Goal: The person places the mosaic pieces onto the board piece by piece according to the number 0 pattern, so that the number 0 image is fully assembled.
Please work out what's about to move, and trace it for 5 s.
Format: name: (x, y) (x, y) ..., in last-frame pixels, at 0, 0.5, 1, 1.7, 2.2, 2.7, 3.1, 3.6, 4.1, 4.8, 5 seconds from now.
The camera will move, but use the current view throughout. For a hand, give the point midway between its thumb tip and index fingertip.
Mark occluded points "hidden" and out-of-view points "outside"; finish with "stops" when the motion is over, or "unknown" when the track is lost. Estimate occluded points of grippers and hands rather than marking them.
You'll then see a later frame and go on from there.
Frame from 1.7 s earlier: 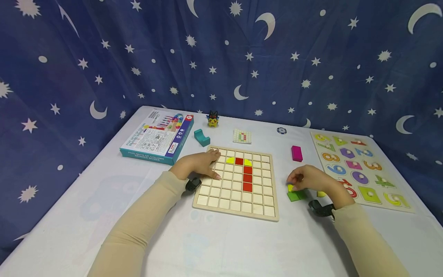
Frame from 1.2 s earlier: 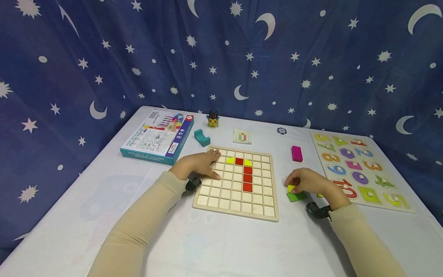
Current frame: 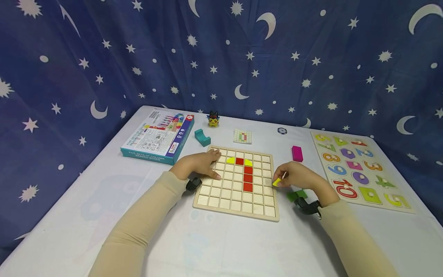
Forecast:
yellow quarter-circle tile: (277, 182) (264, 185) (255, 189) (246, 196) stops
right hand: (276, 184) (263, 186) (254, 190) (246, 195) (244, 196) (243, 195) (253, 190) (280, 189) (296, 194) stops

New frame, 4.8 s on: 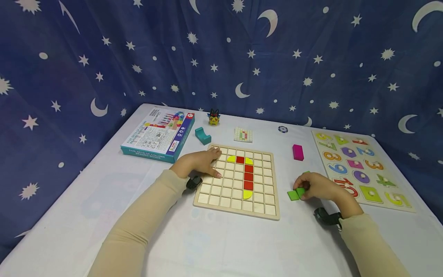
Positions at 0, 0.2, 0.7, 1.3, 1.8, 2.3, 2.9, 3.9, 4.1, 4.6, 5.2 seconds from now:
green square tile: (300, 192) (300, 192) (299, 191) (275, 185) (249, 183) (237, 191) stops
right hand: (296, 195) (296, 193) (296, 189) (274, 183) (247, 181) (235, 189) (233, 192) (264, 188) (277, 188) (306, 191) (318, 194)

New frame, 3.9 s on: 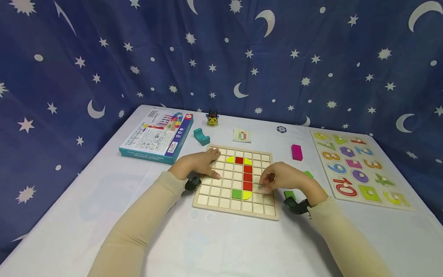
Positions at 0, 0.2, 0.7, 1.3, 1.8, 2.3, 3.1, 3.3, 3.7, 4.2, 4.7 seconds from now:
yellow quarter-circle tile: hidden hidden hidden (321, 192) (315, 192) (310, 191) (290, 185) (280, 183) (258, 181) (231, 187) (226, 192)
right hand: (263, 188) (276, 188) (305, 191) (318, 194) (311, 194) (306, 193) (288, 186) (278, 185) (256, 183) (230, 187) (223, 192)

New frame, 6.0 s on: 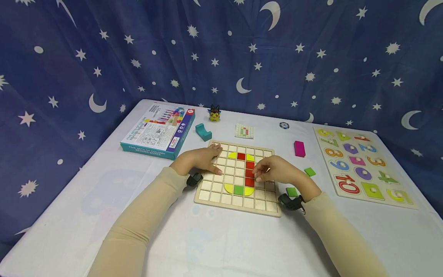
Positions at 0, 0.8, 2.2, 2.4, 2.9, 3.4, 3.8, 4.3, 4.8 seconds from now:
green square tile: (292, 192) (292, 191) (250, 162) (242, 163) (231, 162) stops
right hand: (256, 179) (287, 192) (249, 161) (241, 160) (230, 159) (229, 161) (240, 158) (279, 160) (302, 174)

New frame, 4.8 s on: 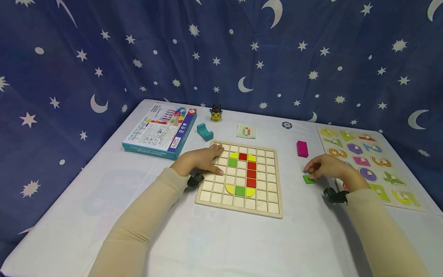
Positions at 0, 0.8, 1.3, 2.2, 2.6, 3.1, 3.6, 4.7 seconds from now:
green square tile: (309, 179) (304, 179) (293, 173) (249, 166) (234, 168) (231, 170) stops
right hand: (305, 175) (300, 179) (292, 170) (248, 163) (234, 165) (231, 167) (230, 169) (279, 168)

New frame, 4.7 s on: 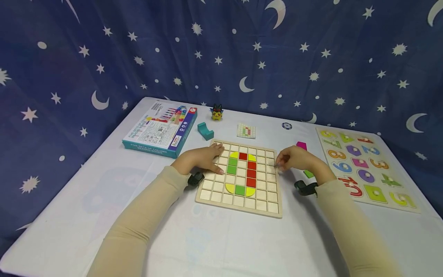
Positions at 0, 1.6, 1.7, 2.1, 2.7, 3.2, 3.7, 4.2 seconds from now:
green square tile: (309, 174) (304, 175) (301, 175) (286, 172) (256, 169) (236, 174) (230, 178) hidden
right hand: (279, 168) (300, 173) (298, 173) (285, 169) (254, 167) (233, 172) (227, 176) unknown

